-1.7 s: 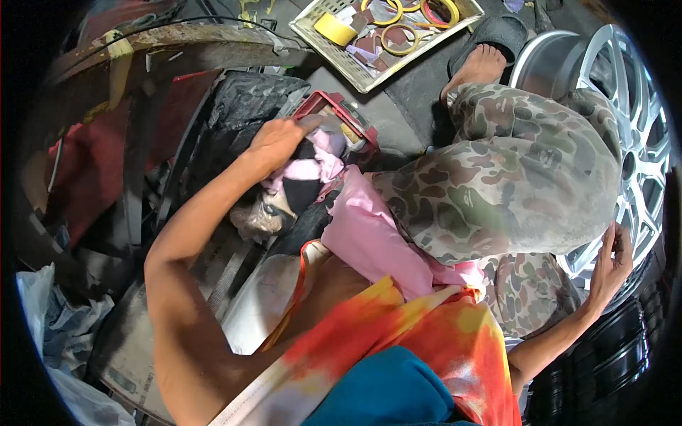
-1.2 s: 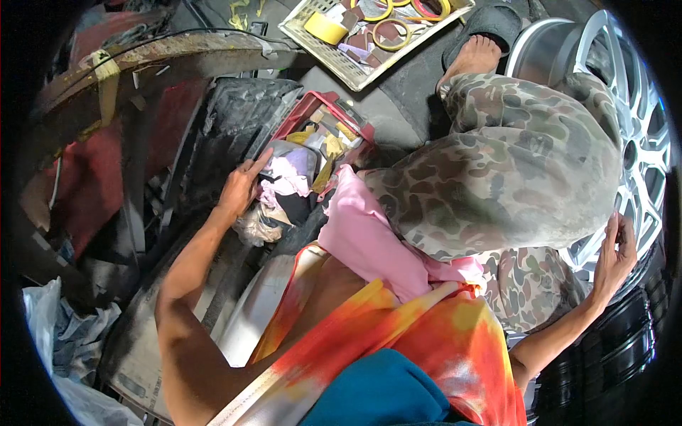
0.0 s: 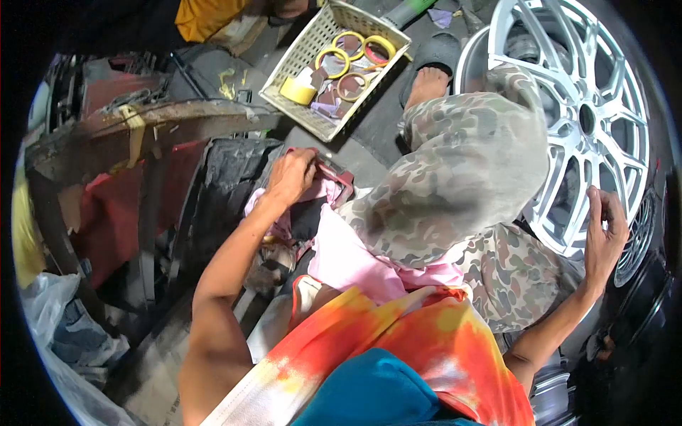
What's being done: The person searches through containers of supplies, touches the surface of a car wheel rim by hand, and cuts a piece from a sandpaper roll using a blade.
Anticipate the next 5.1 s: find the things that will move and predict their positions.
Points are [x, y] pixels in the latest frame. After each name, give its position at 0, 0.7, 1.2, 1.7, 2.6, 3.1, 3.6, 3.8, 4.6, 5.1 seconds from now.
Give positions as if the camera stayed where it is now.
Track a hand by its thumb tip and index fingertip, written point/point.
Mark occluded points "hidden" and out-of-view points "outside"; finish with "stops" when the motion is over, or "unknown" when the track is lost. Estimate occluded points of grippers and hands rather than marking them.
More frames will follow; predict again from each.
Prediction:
crumpled pink rag: [293, 202] [362, 325] hidden hidden hidden hidden hidden hidden hidden hidden
dark sandpaper sheet: hidden hidden hidden hidden [504, 272] [504, 272] [504, 272] [499, 263] [498, 262] [487, 259]
red utility knife: hidden hidden hidden hidden [488, 289] [488, 289] [488, 289] [488, 289] [488, 289] [478, 277]
left hand: [311, 165]/[313, 156] [529, 197]/[561, 169] unknown
right hand: [594, 190]/[595, 194] [626, 233]/[625, 239] [612, 289]/[606, 294] [602, 311]/[598, 314] [590, 324]/[585, 322] [547, 303]/[541, 299] [480, 255]/[477, 260] [486, 258]/[485, 262] [489, 266]/[487, 266] [470, 269]/[471, 272]

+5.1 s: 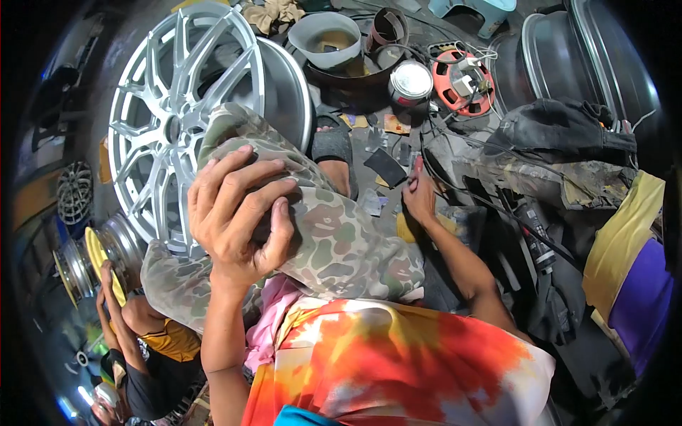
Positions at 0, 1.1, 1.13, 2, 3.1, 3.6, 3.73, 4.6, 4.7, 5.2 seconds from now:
small metal can: [410, 85] [408, 77] [408, 77] [379, 45] [400, 65] stops
left hand: [279, 196]/[284, 182] [259, 279]/[257, 263] [243, 273]/[240, 257] [195, 248]/[192, 241] [136, 282]/[148, 287] [136, 285]/[149, 289] [139, 289]/[150, 292] [145, 302]/[150, 300] [146, 306]/[151, 303] [153, 300]/[154, 298]
right hand: [404, 183]/[411, 179] [389, 86]/[428, 57] [389, 87]/[427, 59] [378, 60]/[392, 23] [338, 95]/[348, 82] [347, 87]/[353, 70] [344, 108]/[338, 88] [348, 124]/[340, 108] [348, 114]/[344, 102] [359, 110]/[361, 95]

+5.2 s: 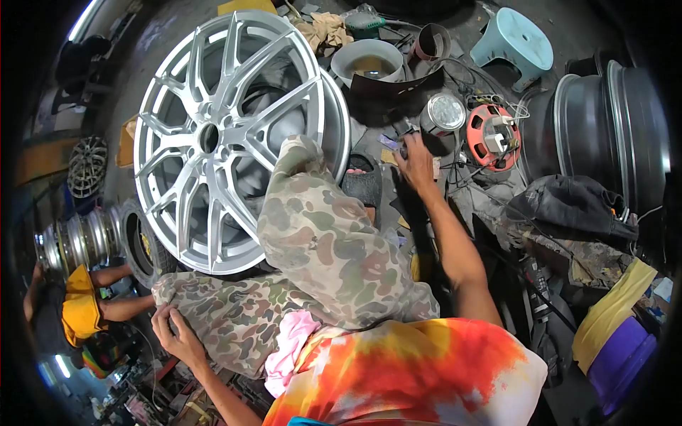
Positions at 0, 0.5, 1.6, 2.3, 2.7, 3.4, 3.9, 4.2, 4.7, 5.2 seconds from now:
left hand: [169, 310]/[170, 306] [173, 318]/[171, 312] [288, 346]/[284, 337] [286, 331]/[282, 324] [136, 310]/[124, 288] [213, 267]/[202, 225] [254, 284]/[211, 215] [252, 305]/[203, 236] [252, 324]/[199, 258] [260, 349]/[197, 276]
right hand: [395, 152]/[401, 139] [391, 189]/[393, 183] [222, 257]/[217, 252] [207, 264]/[206, 260] [195, 243]/[178, 236] unknown

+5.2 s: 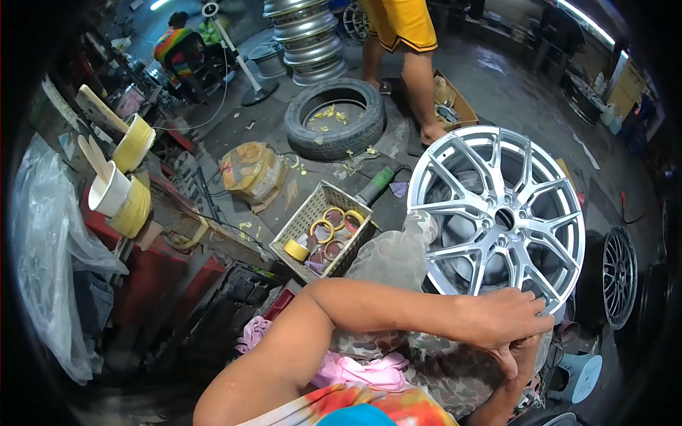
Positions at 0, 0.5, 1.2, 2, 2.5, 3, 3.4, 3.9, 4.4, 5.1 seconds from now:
wide yellow tape roll: [296, 249] [296, 249] [296, 249] [296, 249] [296, 249] [296, 249] [296, 249] [318, 236] stops
narrow yellow tape roll: [322, 231] [322, 231] [322, 228] [317, 257] [329, 249] [331, 248] [337, 220] stops
left hand: [495, 381]/[532, 325] [502, 376]/[544, 329] [326, 216]/[322, 211] [306, 246]/[306, 245] [320, 250]/[313, 244] [327, 247]/[313, 242] [324, 231]/[317, 230] [312, 240]/[311, 235] [315, 256]/[308, 255] [316, 255]/[305, 246]
right hand: [487, 334]/[506, 313] [498, 333]/[520, 314] [513, 260]/[519, 269] [528, 257]/[533, 266] [529, 258]/[535, 267] [530, 260]/[536, 270] stops

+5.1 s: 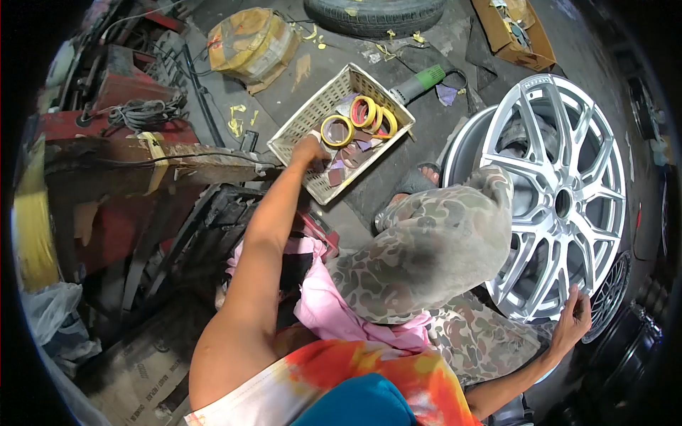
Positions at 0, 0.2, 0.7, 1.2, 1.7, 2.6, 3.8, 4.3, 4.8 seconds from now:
crumpled pink rag: [296, 247] [296, 247] [250, 252] [257, 253] [249, 255] [302, 243] [263, 287] [262, 267] [259, 263]
black cloth: [295, 268] [295, 268] [295, 268] [295, 268] [279, 278] [265, 264] [280, 268] hidden hidden
left hand: [328, 157]/[315, 141] [335, 150]/[318, 140] [303, 242]/[304, 229] [300, 250]/[301, 229] [271, 247]/[293, 232] [276, 280]/[271, 267] [265, 280]/[268, 280] [291, 259]/[288, 251] [303, 252]/[308, 240]
right hand: [577, 285]/[572, 294] [575, 283]/[571, 292] [574, 280]/[569, 290] [578, 294]/[577, 297] [572, 303]/[567, 312] [574, 304]/[567, 310] stops

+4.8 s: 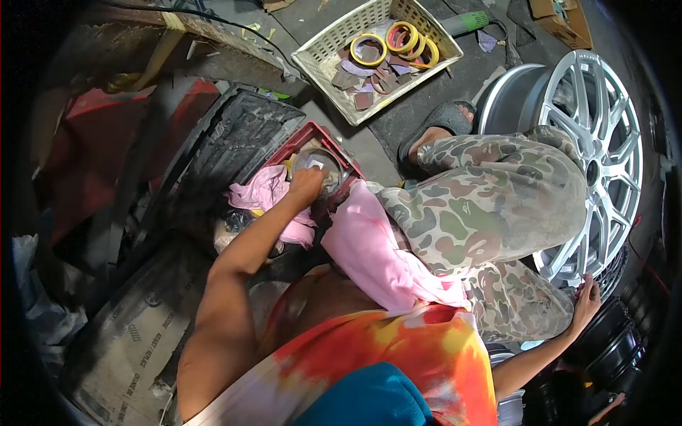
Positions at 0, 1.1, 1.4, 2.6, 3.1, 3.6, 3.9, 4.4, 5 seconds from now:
flat metal blade: hidden hidden hidden [301, 158] [428, 166] [552, 322] [567, 342] [541, 352] hidden
left hand: [316, 184]/[322, 171] [323, 188]/[319, 174] [319, 194]/[318, 183] [307, 160]/[303, 160] [414, 158]/[409, 147] [560, 306]/[561, 302] [560, 250]/[591, 219] [559, 243]/[601, 207] [574, 237]/[588, 230]
right hand: [591, 272]/[583, 275] [591, 271]/[583, 277] [591, 272]/[584, 276] [594, 270]/[586, 275] [588, 284]/[587, 277] [542, 337]/[547, 329] [561, 345]/[560, 339] [534, 359]/[534, 353] [462, 266]/[464, 274]

